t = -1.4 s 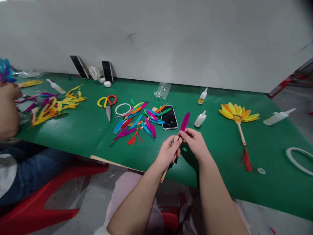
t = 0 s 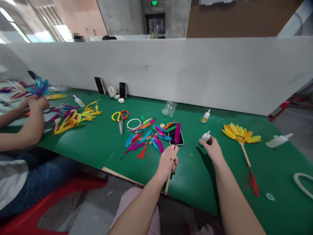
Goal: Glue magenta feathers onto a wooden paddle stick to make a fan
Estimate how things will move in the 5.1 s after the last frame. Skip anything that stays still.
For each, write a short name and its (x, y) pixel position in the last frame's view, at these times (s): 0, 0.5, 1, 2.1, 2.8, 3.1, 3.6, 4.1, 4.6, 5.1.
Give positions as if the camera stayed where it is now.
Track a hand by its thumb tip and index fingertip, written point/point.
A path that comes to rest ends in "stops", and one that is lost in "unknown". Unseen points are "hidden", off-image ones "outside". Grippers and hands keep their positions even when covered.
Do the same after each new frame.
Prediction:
wooden paddle stick: (171, 168) (177, 156) (175, 161) (180, 168) stops
magenta feather: (178, 133) (184, 119) (180, 126) (189, 134) stops
small glue bottle with yellow label: (205, 137) (211, 137) (214, 135) (200, 144) (203, 144) (200, 144) stops
left hand: (172, 145)/(179, 148) (178, 136)/(186, 138) (175, 140)/(184, 142) (184, 145)/(189, 151) (184, 146)/(189, 152) stops
right hand: (201, 139)/(208, 134) (207, 138)/(225, 134) (210, 138)/(214, 128) (194, 142)/(199, 142) (198, 142)/(201, 142) (195, 143)/(197, 143) stops

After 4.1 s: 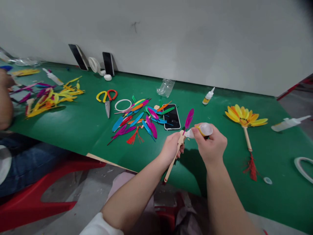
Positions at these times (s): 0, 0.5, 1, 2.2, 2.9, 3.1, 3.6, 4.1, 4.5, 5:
small glue bottle with yellow label: (200, 131) (200, 130) (198, 130) (200, 131) (202, 130) (201, 130) (199, 131) (210, 130) (204, 130) (199, 131)
right hand: (193, 129)/(196, 129) (193, 128)/(196, 129) (191, 129)/(194, 130) (192, 129)/(196, 130) (194, 128)/(198, 130) (195, 128)/(198, 130) (191, 129)/(195, 130) (210, 124)/(207, 124) (199, 126)/(200, 127) (193, 129)/(196, 131)

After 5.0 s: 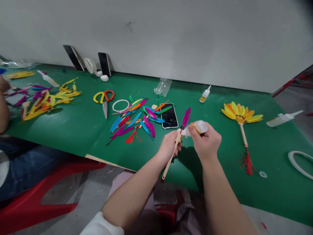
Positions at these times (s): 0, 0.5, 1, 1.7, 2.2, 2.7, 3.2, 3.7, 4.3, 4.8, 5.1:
left hand: (179, 130)/(182, 139) (179, 131)/(182, 139) (179, 130)/(182, 139) (179, 133)/(183, 141) (179, 134)/(183, 144) stops
right hand: (188, 127)/(192, 129) (188, 127)/(192, 129) (189, 126)/(193, 128) (197, 124)/(197, 124) (188, 128)/(191, 128) stops

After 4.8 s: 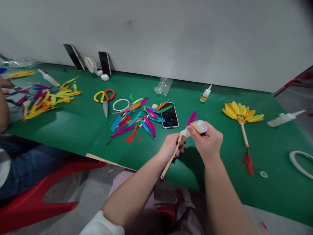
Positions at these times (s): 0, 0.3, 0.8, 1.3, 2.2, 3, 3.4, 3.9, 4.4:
wooden paddle stick: (172, 155) (172, 155) (172, 153) (172, 153) (172, 153) (171, 152) (168, 150) (162, 151) (135, 138)
magenta feather: (192, 118) (191, 118) (189, 117) (189, 116) (189, 118) (188, 116) (184, 113) (175, 112) (134, 98)
small glue bottle with yellow label: (195, 128) (196, 129) (215, 125) (199, 129) (201, 128) (216, 124) (215, 115) (203, 121) (203, 124)
left hand: (181, 135)/(184, 144) (181, 134)/(183, 144) (180, 130)/(190, 133) (179, 132)/(183, 142) (180, 132)/(189, 137) (178, 130)/(188, 132) (175, 128)/(186, 129) (166, 127)/(177, 127) (133, 115)/(145, 113)
right hand: (188, 127)/(193, 128) (189, 128)/(192, 128) (223, 119)/(214, 116) (193, 126)/(198, 125) (195, 124)/(202, 123) (227, 115)/(210, 121) (211, 119)/(213, 113) (197, 125)/(205, 120) (198, 137)/(204, 133)

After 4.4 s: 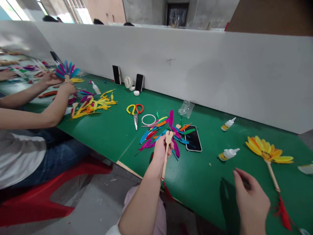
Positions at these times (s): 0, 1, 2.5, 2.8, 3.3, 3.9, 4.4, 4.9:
wooden paddle stick: (166, 155) (163, 155) (165, 154) (169, 158) (176, 163) (185, 170) (189, 176) (189, 176)
magenta feather: (171, 119) (169, 120) (168, 120) (174, 123) (185, 126) (196, 132) (208, 138) (210, 140)
magenta feather: (176, 148) (174, 144) (176, 133) (179, 134) (182, 133) (218, 149) (222, 148) (222, 147)
left hand: (169, 134)/(177, 133) (166, 134)/(174, 133) (166, 134)/(174, 133) (178, 137)/(179, 138) (190, 145)/(187, 147) (200, 152)/(197, 152) (210, 162)/(206, 157) (210, 163)/(208, 158)
right hand: (226, 167)/(230, 163) (179, 146)/(180, 148) (180, 143)/(179, 143) (191, 144)/(188, 144) (196, 149)/(195, 147) (210, 150)/(209, 150) (215, 150)/(214, 151) (214, 149)/(213, 150)

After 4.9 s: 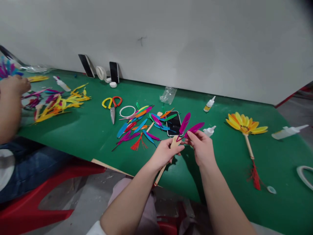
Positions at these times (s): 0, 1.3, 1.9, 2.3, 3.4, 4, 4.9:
right hand: (188, 132)/(189, 133) (185, 133)/(184, 132) (184, 133)/(184, 135) stops

